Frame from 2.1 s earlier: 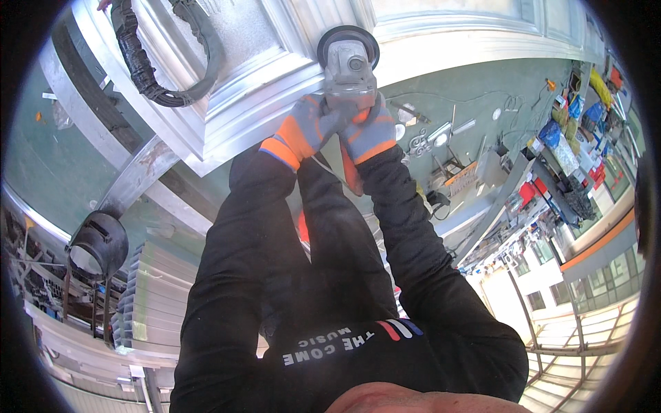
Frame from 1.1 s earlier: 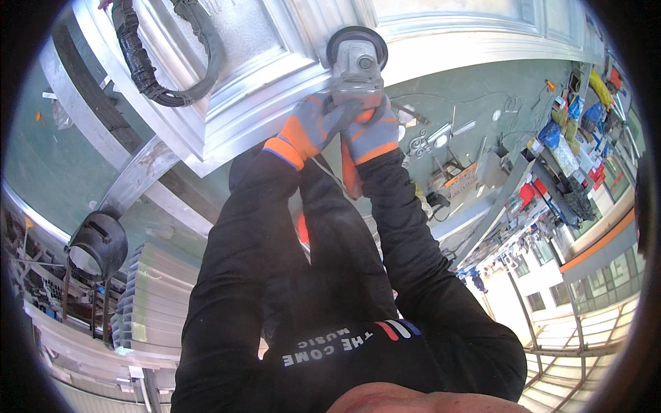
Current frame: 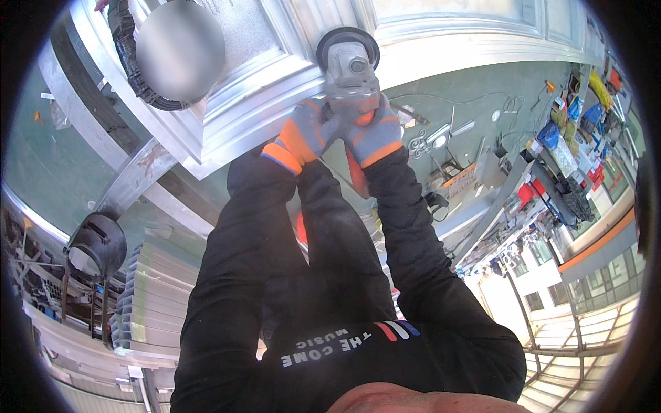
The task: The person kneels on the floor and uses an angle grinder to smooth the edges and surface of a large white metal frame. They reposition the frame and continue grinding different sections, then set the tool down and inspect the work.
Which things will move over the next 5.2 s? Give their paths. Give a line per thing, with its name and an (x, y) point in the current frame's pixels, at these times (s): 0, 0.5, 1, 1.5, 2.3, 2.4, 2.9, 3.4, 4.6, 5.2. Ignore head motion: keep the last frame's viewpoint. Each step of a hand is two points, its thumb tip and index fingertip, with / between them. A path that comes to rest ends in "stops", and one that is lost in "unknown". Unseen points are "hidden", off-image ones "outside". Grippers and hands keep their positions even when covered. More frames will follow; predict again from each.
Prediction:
gray and orange angle grinder: (352, 84) (358, 88) (376, 86) (371, 83) (367, 81) (364, 79) (369, 80) (367, 78) (365, 77) (369, 125)
left hand: (345, 121)/(342, 114) (356, 120)/(346, 117) (365, 122)/(349, 112) (367, 117)/(354, 112) (360, 113)/(351, 107) (358, 112)/(349, 108) (361, 112)/(353, 106) (362, 114)/(352, 105) (356, 111)/(349, 107) (365, 160)/(353, 147)
right hand: (332, 118)/(355, 99) (339, 120)/(361, 103) (353, 110)/(378, 95) (347, 112)/(363, 94) (345, 112)/(368, 95) (344, 114)/(367, 96) (344, 111)/(374, 98) (344, 113)/(371, 95) (351, 104)/(367, 92) (357, 149)/(364, 134)

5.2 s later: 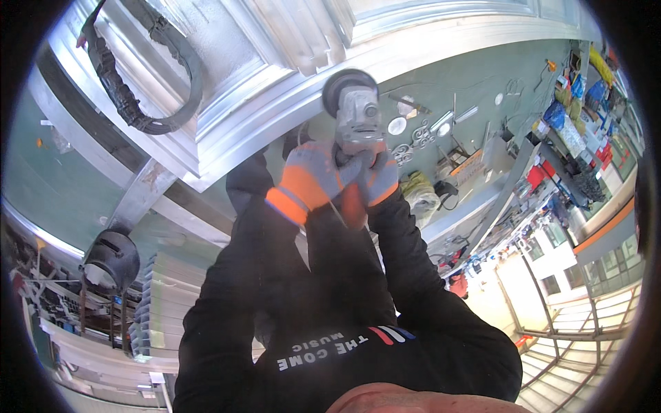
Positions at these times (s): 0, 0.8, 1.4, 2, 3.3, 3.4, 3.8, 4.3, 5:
gray and orange angle grinder: (358, 124) (336, 101) (345, 110) (381, 163) (533, 96) (531, 90) (543, 100) (541, 67) (535, 31)
left hand: (356, 160)/(345, 148) (344, 142)/(352, 124) (347, 156)/(363, 140) (398, 203)/(375, 194) (542, 122)/(528, 115) (542, 118)/(528, 112) (552, 123)/(540, 114) (549, 87)/(539, 80) (536, 52)/(543, 46)
right hand: (349, 150)/(355, 133) (333, 138)/(344, 112) (349, 141)/(352, 125) (377, 194)/(383, 178) (536, 107)/(526, 105) (531, 103)/(526, 101) (538, 112)/(535, 107) (541, 79)/(540, 75) (526, 38)/(530, 37)

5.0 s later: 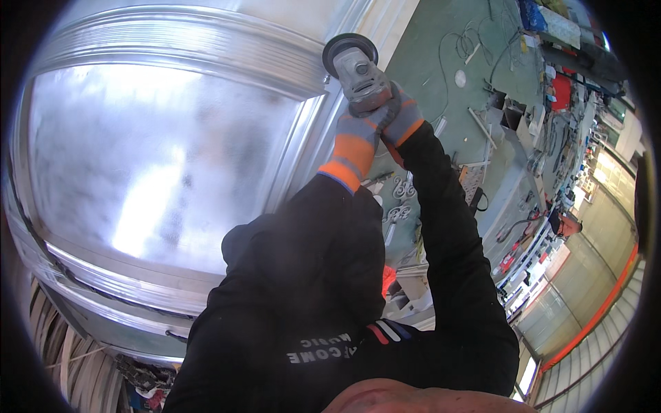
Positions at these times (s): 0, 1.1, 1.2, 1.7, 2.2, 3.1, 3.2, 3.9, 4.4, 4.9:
left hand: (381, 126)/(383, 101) (391, 132)/(380, 106) (386, 134)/(377, 106) (372, 129)/(376, 117) (389, 113)/(378, 103) (388, 115)/(375, 102) (387, 113)/(378, 103) (379, 115)/(383, 102) (380, 121)/(381, 107) (376, 117)/(377, 94)

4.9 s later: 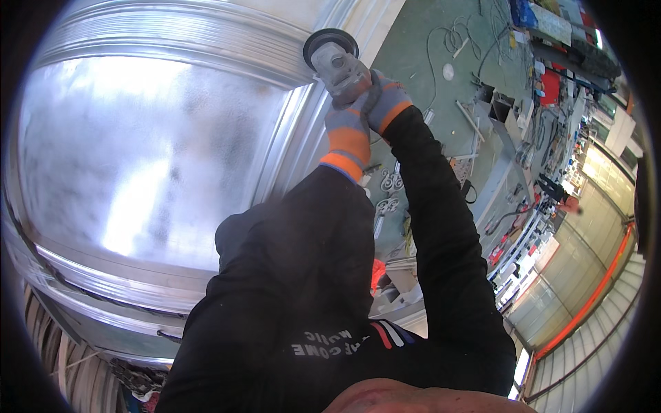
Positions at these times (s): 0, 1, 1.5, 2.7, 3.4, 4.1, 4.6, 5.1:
gray and orange angle grinder: (343, 74) (351, 77) (346, 76) (373, 86) (325, 116) (323, 108) stops
left hand: (366, 107)/(367, 85) (373, 113)/(373, 91) (378, 108)/(368, 92) (397, 114)/(375, 100) (348, 143)/(344, 125) (351, 121)/(345, 118) (349, 124)/(340, 117) (350, 122)/(337, 117)
right hand: (355, 102)/(364, 81) (362, 105)/(371, 84) (358, 103)/(366, 83) (371, 108)/(380, 92) (331, 152)/(328, 131) (334, 142)/(330, 128) (332, 141)/(327, 131) (334, 133)/(330, 126)

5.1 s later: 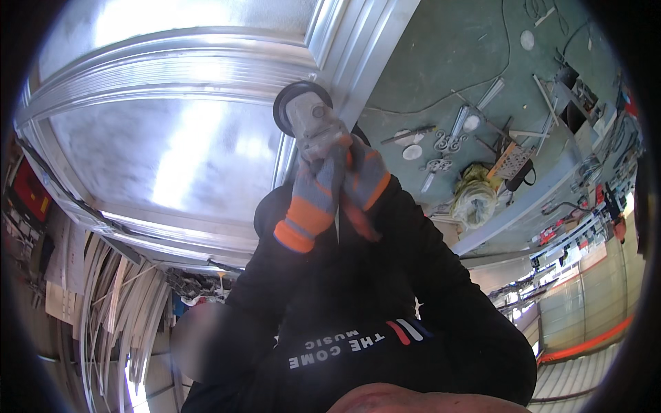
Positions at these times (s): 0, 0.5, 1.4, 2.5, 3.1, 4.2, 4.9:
gray and orange angle grinder: (317, 128) (317, 127) (318, 122) (318, 124) (321, 125) (374, 115) (364, 96)
left hand: (341, 151)/(336, 135) (341, 148)/(339, 133) (340, 146)/(344, 133) (342, 148)/(340, 132) (345, 144)/(347, 132) (385, 158)/(381, 132) (382, 137)/(377, 112)
right hand: (329, 156)/(333, 139) (328, 157)/(332, 142) (326, 155)/(327, 139) (328, 153)/(326, 141) (331, 153)/(336, 140) (368, 153)/(388, 122) (365, 128)/(379, 97)

